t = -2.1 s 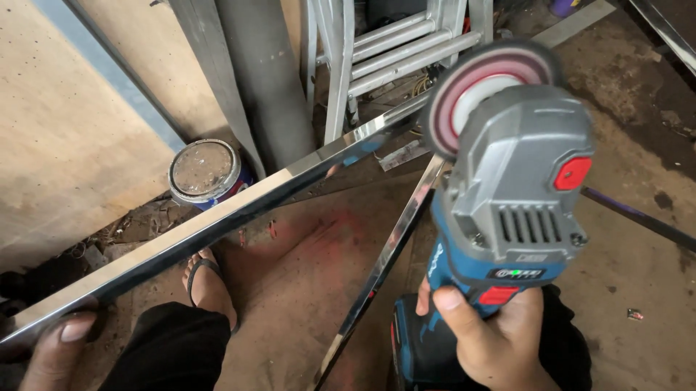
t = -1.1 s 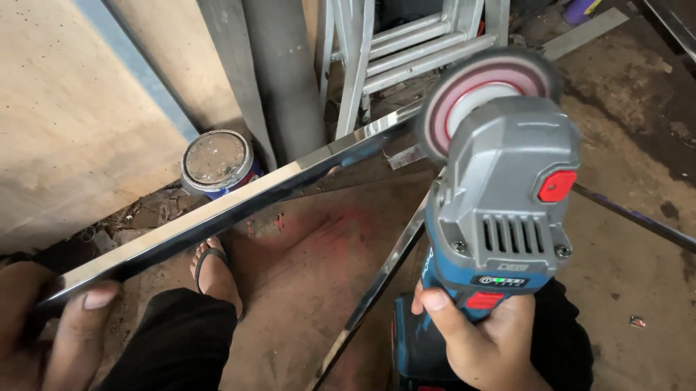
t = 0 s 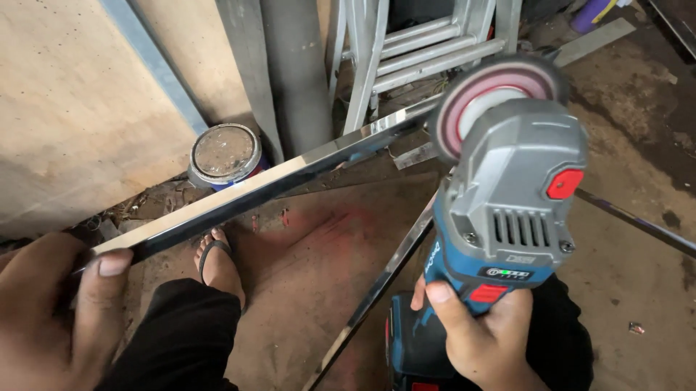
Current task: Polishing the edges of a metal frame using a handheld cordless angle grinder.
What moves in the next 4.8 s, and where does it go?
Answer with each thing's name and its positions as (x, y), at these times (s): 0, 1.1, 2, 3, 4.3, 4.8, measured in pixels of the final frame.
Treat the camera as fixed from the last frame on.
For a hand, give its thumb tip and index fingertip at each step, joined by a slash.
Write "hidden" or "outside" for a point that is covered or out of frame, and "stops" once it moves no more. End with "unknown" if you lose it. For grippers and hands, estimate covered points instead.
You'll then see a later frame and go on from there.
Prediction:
blue and grey cordless angle grinder: (505, 226) (456, 257) (414, 270) (491, 217) (472, 233) (435, 247)
shiny metal tube frame: (310, 165) (293, 176) (275, 180) (276, 179) (285, 173) (284, 171)
left hand: (116, 250)/(87, 299) (123, 238)/(96, 279) (148, 230)/(92, 277) (156, 232)/(100, 267) (154, 235)/(93, 272) (155, 235)/(95, 271)
right hand: (431, 278)/(423, 306) (385, 315)/(390, 311) (364, 341)/(397, 284) (416, 271)/(414, 287) (404, 287)/(404, 303) (377, 308)/(385, 309)

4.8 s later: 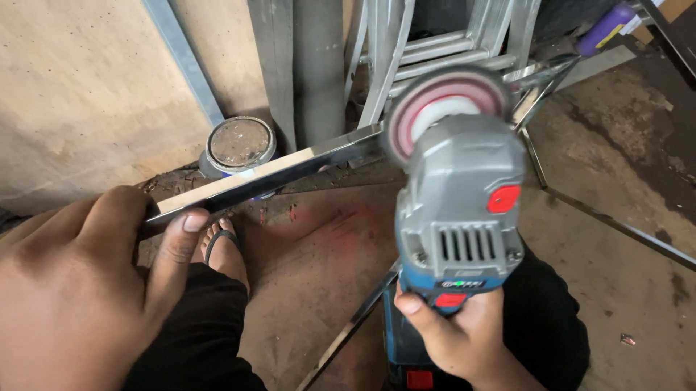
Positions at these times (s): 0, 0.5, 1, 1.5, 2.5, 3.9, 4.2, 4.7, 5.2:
blue and grey cordless angle grinder: (458, 237) (521, 196) (454, 239) (424, 249) (375, 263) (447, 222) (539, 217) (529, 197) (530, 187)
shiny metal tube frame: (315, 159) (319, 156) (303, 161) (294, 160) (291, 158) (308, 152) (314, 154) (321, 147) (319, 147)
left hand: (194, 209)/(135, 240) (190, 212)/(136, 230) (203, 206)/(140, 227) (211, 204)/(134, 227) (199, 202)/(138, 214) (194, 207)/(137, 224) (195, 212)/(138, 224) (192, 209)/(140, 216) (190, 212)/(138, 211)
right hand: (402, 290)/(406, 293) (446, 245)/(440, 265) (388, 291)/(391, 299) (365, 308)/(374, 296) (336, 322)/(374, 263) (384, 280)/(389, 285) (468, 296)/(445, 269) (521, 263)/(454, 264) (515, 246)/(453, 256)

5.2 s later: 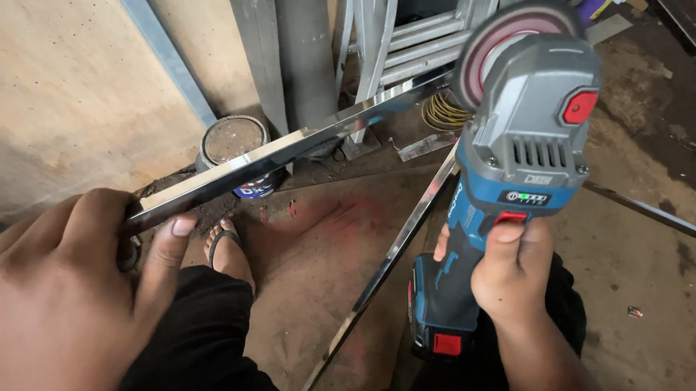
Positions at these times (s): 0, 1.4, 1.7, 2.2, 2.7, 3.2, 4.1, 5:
blue and grey cordless angle grinder: (520, 165) (435, 204) (459, 189) (447, 190) (436, 197) (428, 198) (415, 232) (399, 229)
shiny metal tube frame: (307, 140) (302, 134) (298, 134) (289, 134) (286, 138) (276, 140) (272, 142) (264, 147)
left hand: (181, 215)/(129, 218) (185, 200)/(132, 213) (217, 204)/(126, 214) (211, 193)/(125, 216) (207, 194)/(123, 218) (210, 196)/(123, 216) (203, 197)/(124, 214) (203, 201)/(124, 212)
right hand: (506, 226)/(448, 241) (441, 277)/(420, 248) (396, 258)/(418, 234) (389, 248)/(406, 246) (378, 254)/(392, 256) (374, 255)/(392, 263) (345, 274)/(353, 311) (337, 269)/(363, 296)

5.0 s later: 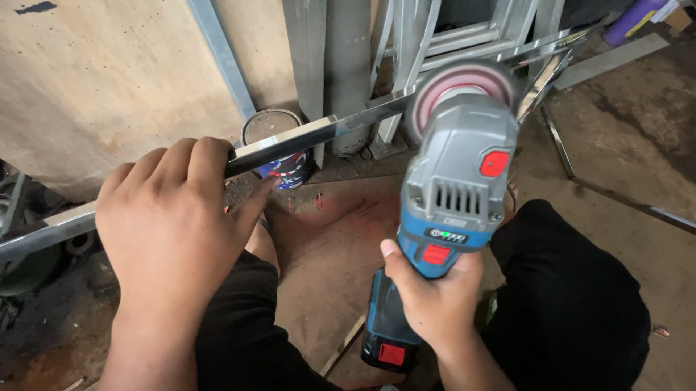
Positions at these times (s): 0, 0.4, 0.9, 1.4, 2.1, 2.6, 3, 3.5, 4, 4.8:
blue and grey cordless angle grinder: (449, 209) (424, 214) (450, 219) (446, 207) (401, 225) (382, 226) (424, 209) (431, 203) (352, 237) (407, 217)
shiny metal tube frame: (334, 126) (330, 125) (329, 124) (331, 126) (327, 128) (311, 132) (315, 128) (316, 129) (272, 149) (317, 131)
right hand: (387, 243)/(411, 268) (372, 252)/(396, 243) (388, 257)/(414, 237) (391, 248)/(415, 229) (364, 268)/(386, 244) (346, 273)/(372, 242) (367, 254)/(389, 237) (371, 250)/(387, 260) (324, 289)/(346, 253) (353, 261)/(371, 251)

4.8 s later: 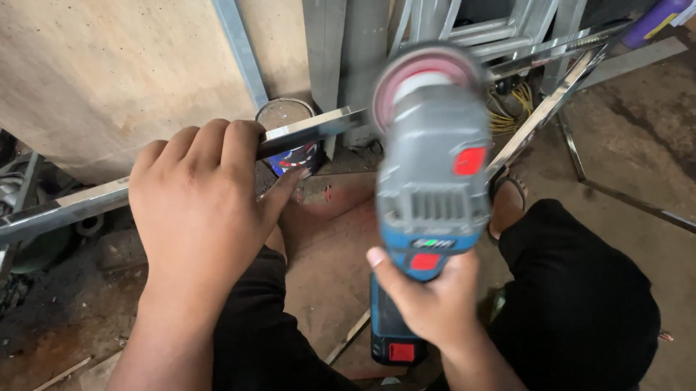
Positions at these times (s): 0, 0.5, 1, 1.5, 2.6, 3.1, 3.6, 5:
blue and grey cordless angle grinder: (432, 209) (393, 223) (488, 183) (384, 225) (474, 201) (502, 191) (454, 216) (525, 179)
shiny metal tube frame: (346, 118) (315, 128) (350, 115) (316, 126) (367, 113) (365, 115) (370, 111) (371, 109)
right hand: (376, 251)/(394, 242) (354, 269)/(373, 245) (415, 221)/(421, 254) (352, 269)/(375, 237) (405, 235)/(420, 255) (423, 220)/(425, 252) (400, 257)/(431, 226) (458, 215)/(468, 240)

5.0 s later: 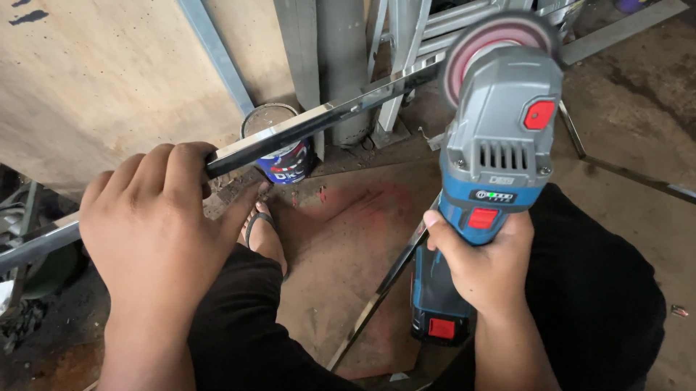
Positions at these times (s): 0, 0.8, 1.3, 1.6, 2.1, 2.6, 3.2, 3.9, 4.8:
blue and grey cordless angle grinder: (493, 172) (461, 182) (434, 192) (437, 199) (450, 192) (461, 186) (554, 160) (626, 177) (584, 181)
shiny metal tube frame: (329, 114) (324, 116) (324, 115) (320, 119) (319, 120) (321, 117) (341, 116) (353, 147) (368, 77)
left hand: (266, 172)/(204, 167) (260, 163)/(205, 167) (258, 163)/(204, 165) (267, 170)/(203, 165) (264, 170)/(203, 165) (266, 169)/(204, 165) (270, 175)/(203, 170) (198, 182)/(167, 251) (336, 150)/(284, 109)
right hand: (429, 213)/(441, 238) (412, 228)/(438, 212) (393, 241)/(421, 213) (389, 245)/(414, 224) (398, 240)/(419, 219) (408, 231)/(421, 235) (479, 199)/(490, 232) (539, 229)/(542, 238) (505, 219)/(515, 247)

